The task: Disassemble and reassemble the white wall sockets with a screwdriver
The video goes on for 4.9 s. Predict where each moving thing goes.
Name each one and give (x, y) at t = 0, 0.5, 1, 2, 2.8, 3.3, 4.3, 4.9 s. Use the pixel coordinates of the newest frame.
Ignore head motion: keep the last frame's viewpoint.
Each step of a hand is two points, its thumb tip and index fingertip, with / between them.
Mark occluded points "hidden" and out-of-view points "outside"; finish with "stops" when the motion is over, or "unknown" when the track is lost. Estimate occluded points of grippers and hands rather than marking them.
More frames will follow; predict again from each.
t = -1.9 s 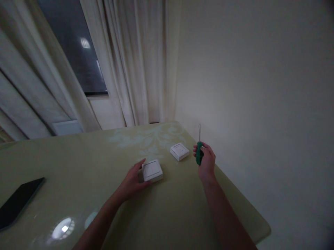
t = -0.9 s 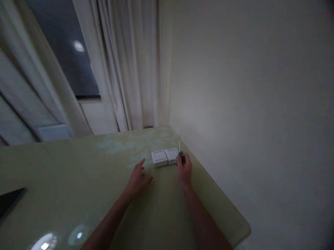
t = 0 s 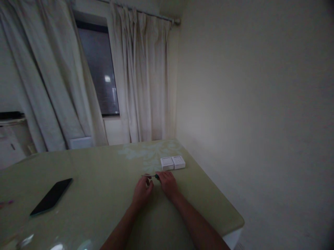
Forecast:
green-handled screwdriver: (156, 176) (158, 174) (159, 173) (159, 174) (160, 172) (161, 171) (159, 173) (158, 174)
left hand: (154, 181)/(152, 177) (157, 183)/(155, 179) (160, 186)/(158, 183) (158, 183)/(156, 181) unknown

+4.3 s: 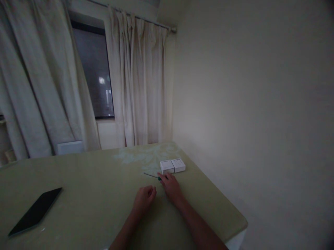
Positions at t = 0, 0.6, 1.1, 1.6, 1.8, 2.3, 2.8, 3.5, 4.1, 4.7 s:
green-handled screwdriver: (159, 178) (158, 179) (176, 153) (187, 163) (181, 167) (159, 185) (162, 185) (160, 192) (160, 189) (161, 180)
white wall switch box: (167, 167) (167, 167) (167, 167) (168, 168) (161, 175) (131, 203) (130, 207) (133, 202) (131, 205) (131, 205)
white wall socket box: (178, 165) (178, 165) (178, 165) (178, 166) (172, 170) (149, 189) (148, 188) (147, 183) (145, 181) (145, 181)
white switch cover frame: (166, 165) (166, 165) (166, 165) (167, 166) (160, 172) (129, 192) (106, 193) (108, 187) stops
white socket cover frame: (178, 163) (178, 163) (178, 163) (179, 165) (172, 170) (150, 190) (151, 191) (148, 199) (122, 185) (103, 182)
left hand: (158, 190)/(155, 187) (158, 195)/(156, 193) (162, 180)/(160, 176) (168, 169)/(167, 164) (161, 180)/(158, 169) (129, 207)/(128, 191) (108, 197)/(96, 190) (138, 210)/(143, 193) (117, 186)/(117, 189) (92, 189)/(89, 193)
right hand: (159, 182)/(159, 176) (158, 181)/(159, 176) (172, 155)/(174, 152) (181, 164)/(183, 164) (175, 169)/(176, 169) (154, 189)/(158, 192) (155, 188)/(156, 187) (153, 193)/(151, 188) (152, 188)/(152, 185) (156, 182)/(156, 179)

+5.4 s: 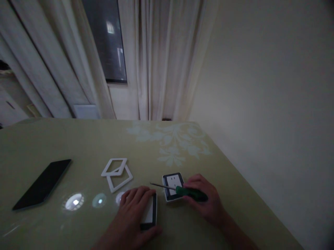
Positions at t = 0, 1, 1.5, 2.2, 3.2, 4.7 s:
green-handled screwdriver: (180, 190) (172, 184) (174, 186) (184, 195) (181, 196) (184, 195)
white switch rocker: (149, 209) (152, 208) (151, 209) (150, 211) hidden (98, 196)
left hand: (154, 225)/(155, 193) (157, 213)/(159, 192) (158, 212)/(159, 192) (157, 211)/(159, 194) (114, 180)/(117, 177) (140, 197)/(136, 184)
right hand: (184, 196)/(183, 186) (167, 173)/(174, 177) (167, 174)/(172, 181) (191, 177)/(194, 186) (191, 180)/(192, 186) (195, 181)/(196, 186)

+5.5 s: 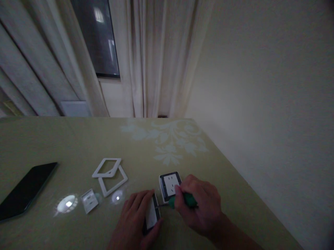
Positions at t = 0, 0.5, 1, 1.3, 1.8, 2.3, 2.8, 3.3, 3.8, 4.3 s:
green-handled screwdriver: (175, 202) (176, 195) (185, 195) (183, 209) (182, 190) (182, 197) (162, 188) (177, 183) (178, 184) (167, 208)
left hand: (157, 216)/(156, 193) (155, 213)/(157, 195) (154, 213)/(155, 197) (154, 209)/(154, 193) (155, 210)/(153, 193) (156, 208)/(154, 192) (155, 210)/(154, 195) (155, 211)/(154, 198) (155, 210)/(152, 194) (156, 215)/(156, 199)
right hand: (178, 189)/(180, 200) (182, 172)/(185, 183) (193, 175)/(196, 186) (192, 204)/(195, 209) (190, 171)/(193, 181) (191, 183)/(194, 188) (160, 169)/(161, 179) (184, 163)/(186, 172) (185, 165)/(186, 174) (167, 197)/(168, 212)

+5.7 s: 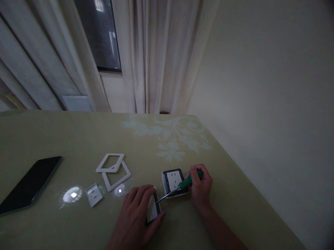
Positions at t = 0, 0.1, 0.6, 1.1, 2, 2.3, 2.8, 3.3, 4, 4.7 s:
green-handled screwdriver: (182, 185) (183, 184) (180, 200) (183, 201) (187, 202) (188, 205) (189, 203) stops
white wall switch box: (150, 207) (150, 207) (149, 209) (150, 208) (149, 209) (150, 212) (148, 214) stops
white switch rocker: (152, 208) (151, 208) (150, 211) (151, 211) (151, 211) (161, 208) (140, 195) (138, 204) (136, 215) (108, 197)
left hand: (160, 210)/(157, 192) (159, 211)/(157, 192) (156, 210)/(159, 190) (157, 209)/(160, 193) (157, 210)/(160, 192) (153, 213)/(161, 194) (145, 193)/(150, 189) (141, 201)/(142, 187) (140, 209)/(139, 188) (87, 178)/(92, 168)
right hand: (192, 165)/(192, 174) (192, 166)/(192, 174) (184, 203)/(183, 202) unknown

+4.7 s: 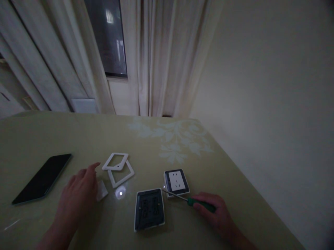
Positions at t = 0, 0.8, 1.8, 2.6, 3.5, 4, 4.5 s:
green-handled screwdriver: (190, 201) (189, 195) (174, 174) (171, 179) (170, 179) stops
white wall switch box: (149, 210) (153, 208) (156, 206) stops
white switch rocker: (115, 190) (94, 177) stops
left hand: (94, 175)/(98, 165) (152, 222)/(158, 188) (156, 219)/(158, 188) stops
right hand: (194, 205)/(191, 198) (197, 198)/(198, 195) (168, 168)/(169, 166) (164, 185)/(165, 181) (161, 180)/(167, 178) (166, 180)/(169, 182) (164, 182)/(163, 178)

